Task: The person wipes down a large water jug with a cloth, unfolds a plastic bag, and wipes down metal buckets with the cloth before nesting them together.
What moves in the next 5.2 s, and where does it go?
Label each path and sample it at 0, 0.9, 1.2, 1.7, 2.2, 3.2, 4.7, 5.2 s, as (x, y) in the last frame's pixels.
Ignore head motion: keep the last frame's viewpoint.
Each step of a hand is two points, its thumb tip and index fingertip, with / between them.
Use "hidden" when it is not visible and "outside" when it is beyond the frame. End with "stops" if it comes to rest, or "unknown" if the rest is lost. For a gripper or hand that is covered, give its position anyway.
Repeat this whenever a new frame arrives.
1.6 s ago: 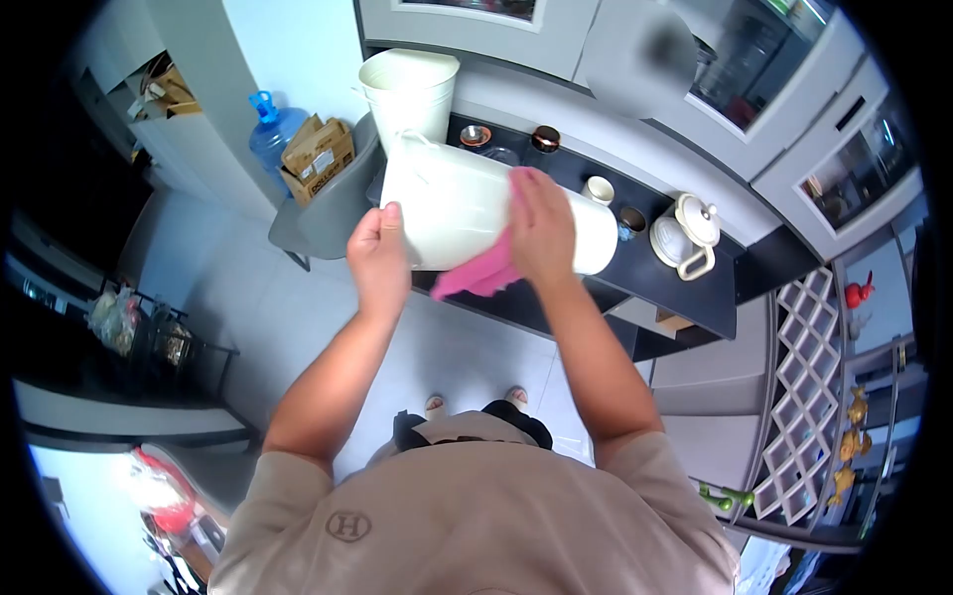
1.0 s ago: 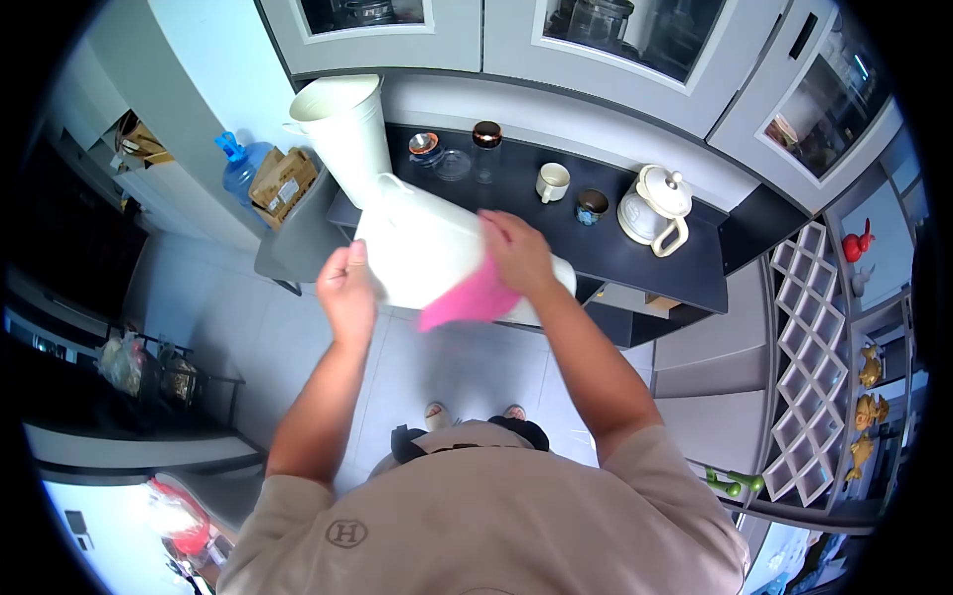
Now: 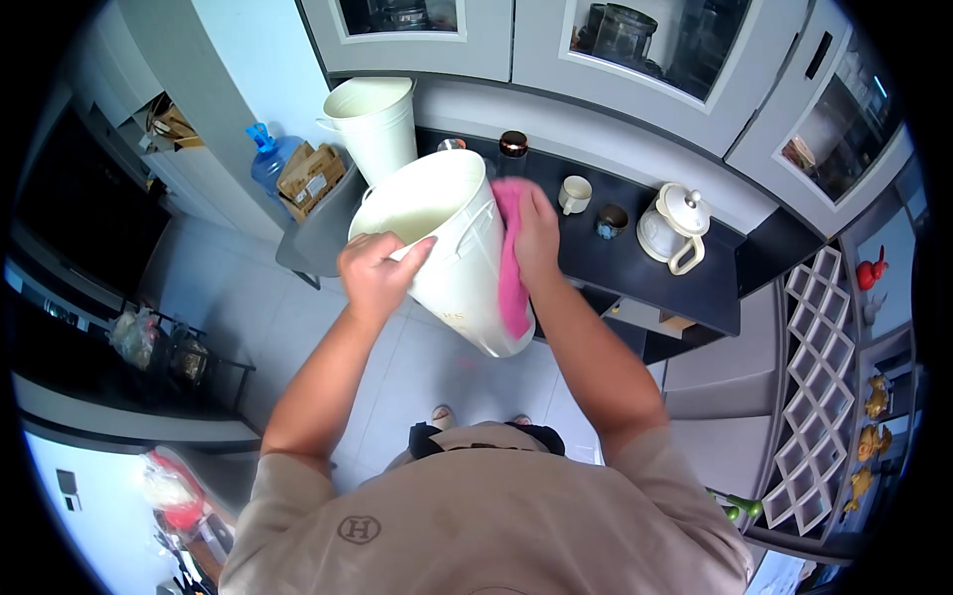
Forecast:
tall cream metal bucket: (450, 253) (468, 264) (454, 254) (463, 240) (490, 271) (493, 311) (465, 280) (471, 304)
pink cloth: (512, 253) (456, 237) (503, 276) (505, 260) (490, 291) (489, 278) (502, 256) (470, 230)
left hand: (423, 237)/(404, 249) (437, 251)/(429, 246) (427, 269)/(421, 271) (388, 258)/(393, 258) (421, 277)/(422, 278) (442, 302)/(436, 287) (422, 284)/(418, 275) (434, 314)/(431, 306)
right hand: (520, 190)/(503, 183) (413, 186)/(407, 160) (494, 217)/(506, 202) (506, 238)/(504, 197) (453, 233)/(444, 201) (423, 217)/(456, 232) (473, 246)/(467, 225) (472, 193)/(446, 195)

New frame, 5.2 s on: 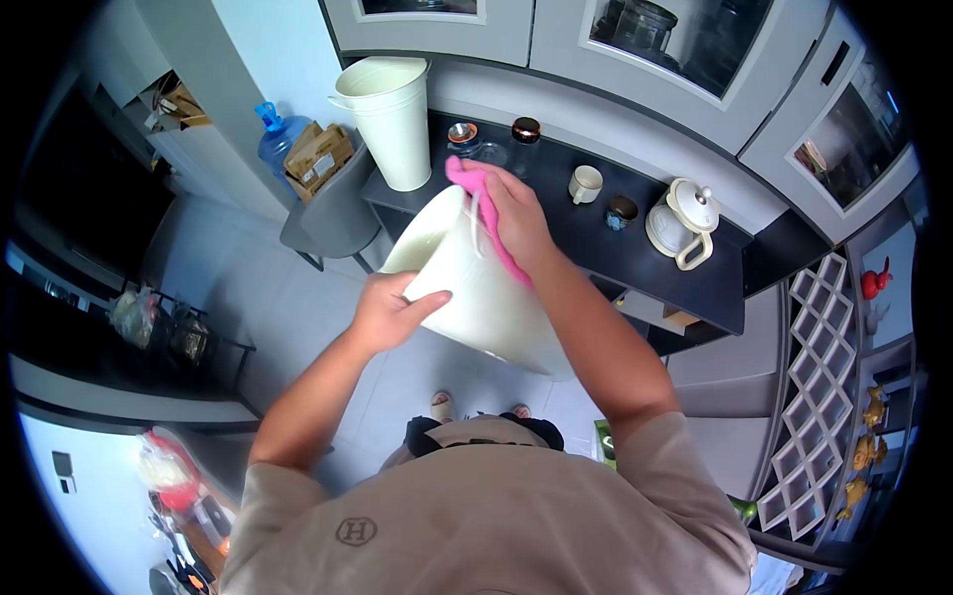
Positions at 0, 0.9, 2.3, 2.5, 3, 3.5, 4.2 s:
tall cream metal bucket: (482, 286) (479, 273) (487, 284) (493, 292) (475, 246) (466, 243) (433, 225)
pink cloth: (484, 211) (436, 206) (455, 198) (484, 196) (431, 220) (462, 208) (568, 238)
left hand: (444, 295)/(442, 287) (441, 254)/(434, 241) (415, 280)/(409, 273) (415, 294)/(410, 281) (427, 261)/(421, 247) (401, 261)/(394, 248) (328, 250)/(325, 242)
right hand: (488, 174)/(461, 175) (390, 186)/(411, 190) (449, 180)/(432, 171) (453, 161)/(452, 180) (416, 223)/(407, 187) (470, 214)/(467, 186) (576, 217)/(563, 227)

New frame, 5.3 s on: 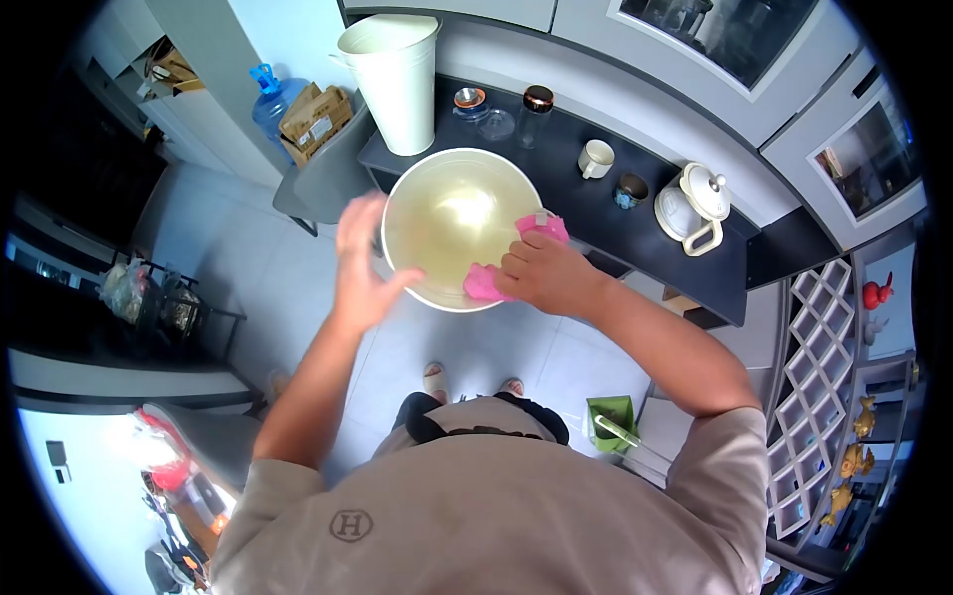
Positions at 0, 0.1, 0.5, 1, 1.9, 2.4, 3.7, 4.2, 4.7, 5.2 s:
tall cream metal bucket: (462, 229) (450, 249) (455, 263) (474, 262) (460, 237) (517, 278) (537, 147) (594, 153) (604, 147) (608, 141)
pink cloth: (509, 259) (505, 268) (506, 265) (465, 288) (508, 232) hidden (606, 180) (678, 170) (700, 242) (562, 170)
left hand: (426, 265)/(393, 202) (387, 232)/(354, 203) (402, 287)/(411, 257) (414, 291)/(408, 236) (402, 282)/(402, 234) (433, 301)/(434, 239) (468, 157)/(475, 136) (561, 119)/(556, 120) (590, 109)/(565, 112) (551, 202)/(552, 165)
right hand: (521, 285)/(510, 279) (515, 292)/(506, 288) (525, 283)/(518, 278) (472, 292)/(461, 280) (479, 241)/(483, 231) (477, 250)/(478, 250) (618, 199)/(610, 191) (687, 184)/(700, 176) (696, 223)/(704, 231) (579, 182)/(575, 142)

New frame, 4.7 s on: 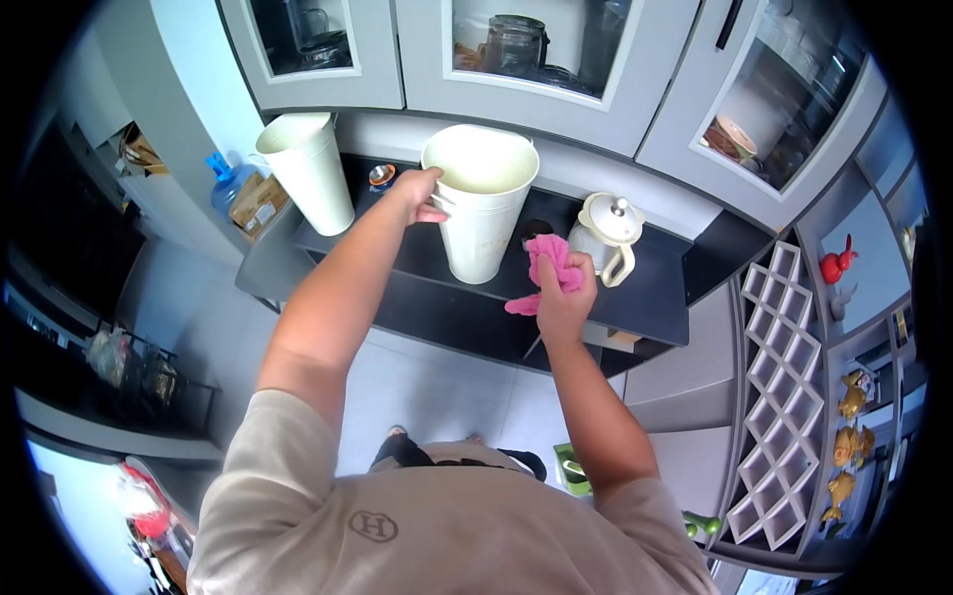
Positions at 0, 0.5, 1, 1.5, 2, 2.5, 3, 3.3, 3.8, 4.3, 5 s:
tall cream metal bucket: (310, 170) (310, 170) (310, 170) (297, 183) (318, 242) (344, 278) (307, 264) (315, 279) (306, 280) (296, 281) (276, 305)
pink cloth: (546, 271) (390, 236) (316, 218) (340, 206) (263, 227) (292, 279) (397, 247) (253, 282) (404, 285) (393, 268) (353, 272)
left hand: (444, 170)/(432, 177) (389, 264)/(389, 232) (280, 212)/(291, 204) (273, 172)/(269, 170) (244, 228)/(254, 237) (265, 289)/(280, 296) (215, 305)/(235, 307) (208, 296)/(227, 303) (205, 317)/(220, 322) (209, 285)/(219, 279) (226, 338)/(231, 332)
right hand: (537, 253)/(549, 259) (398, 243)/(392, 209) (316, 201)/(318, 195) (343, 186)/(343, 189) (247, 242)/(242, 203) (277, 298)/(260, 258) (381, 241)/(389, 228) (228, 284)/(223, 258) (401, 239)/(396, 244) (383, 246)/(392, 241) (344, 267)/(345, 264)

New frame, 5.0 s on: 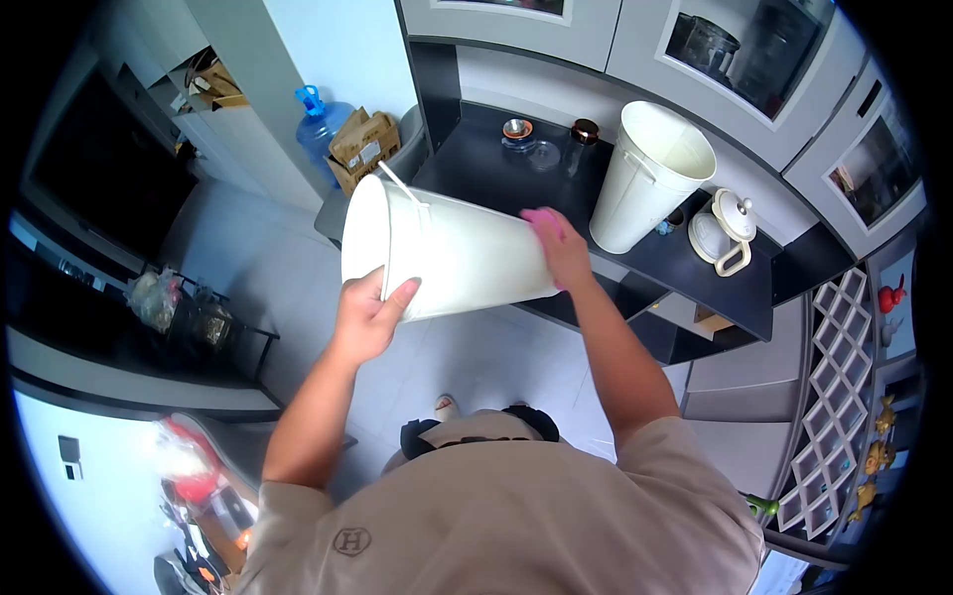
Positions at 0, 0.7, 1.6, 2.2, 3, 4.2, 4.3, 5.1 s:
tall cream metal bucket: (447, 250) (457, 245) (448, 246) (467, 240) (522, 262) (483, 240) (480, 241) (452, 260)
pink cloth: (545, 225) (589, 227) (579, 236) (603, 239) (454, 233) (613, 232) (614, 233) (509, 217)
left hand: (417, 285)/(418, 278) (365, 217)/(392, 219) (372, 286)/(383, 272) (366, 238)/(380, 235) (412, 255)/(430, 271) (412, 276)/(408, 248) (410, 271)/(407, 250) (443, 298)/(441, 286)
right hand: (540, 219)/(531, 215) (584, 213)/(585, 208) (575, 208)/(570, 212) (586, 230)/(599, 223) (425, 238)/(419, 205) (595, 227)/(608, 219) (596, 227)/(611, 220) (497, 222)/(503, 204)

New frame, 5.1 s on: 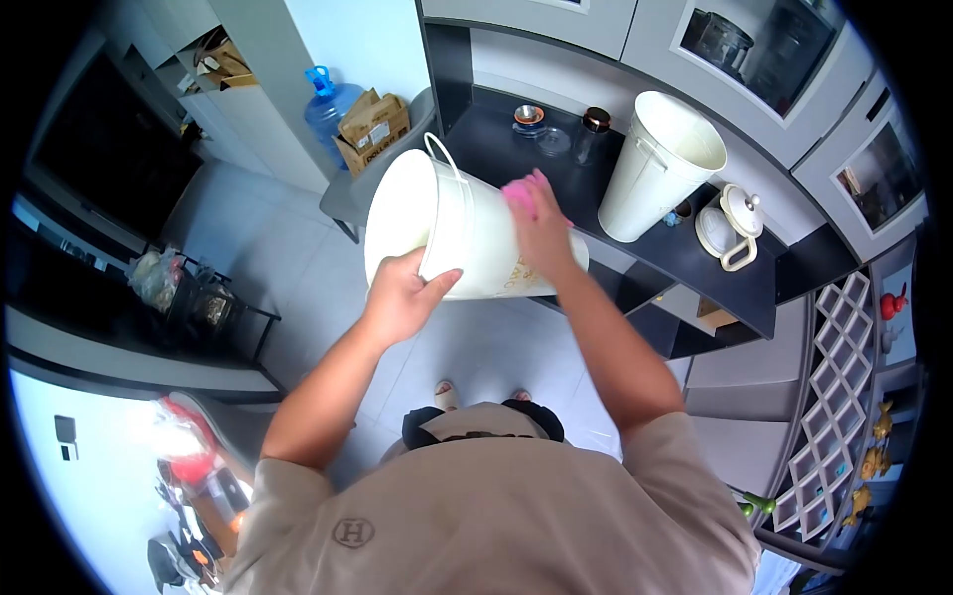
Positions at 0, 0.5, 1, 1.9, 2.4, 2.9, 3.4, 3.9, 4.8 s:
tall cream metal bucket: (466, 232) (460, 234) (470, 234) (455, 236) (472, 258) (485, 249) (491, 265) (451, 239) (477, 236)
pink cloth: (521, 196) (581, 223) (597, 233) (574, 243) (587, 251) (602, 243) (534, 215) (565, 224) (478, 199)
left hand: (455, 271)/(452, 260) (421, 285)/(419, 276) (415, 245)/(413, 226) (428, 284)/(433, 278) (396, 206)/(416, 218) (426, 219)/(438, 230) (450, 271)/(460, 272) (421, 283)/(424, 283) (459, 263)/(453, 265)
right hand: (510, 200)/(516, 183) (574, 213)/(573, 209) (585, 217)/(591, 215) (567, 233)/(582, 219) (571, 245)/(587, 241) (587, 233)/(599, 222) (517, 228)/(517, 210) (556, 220)/(558, 212) (471, 208)/(469, 185)

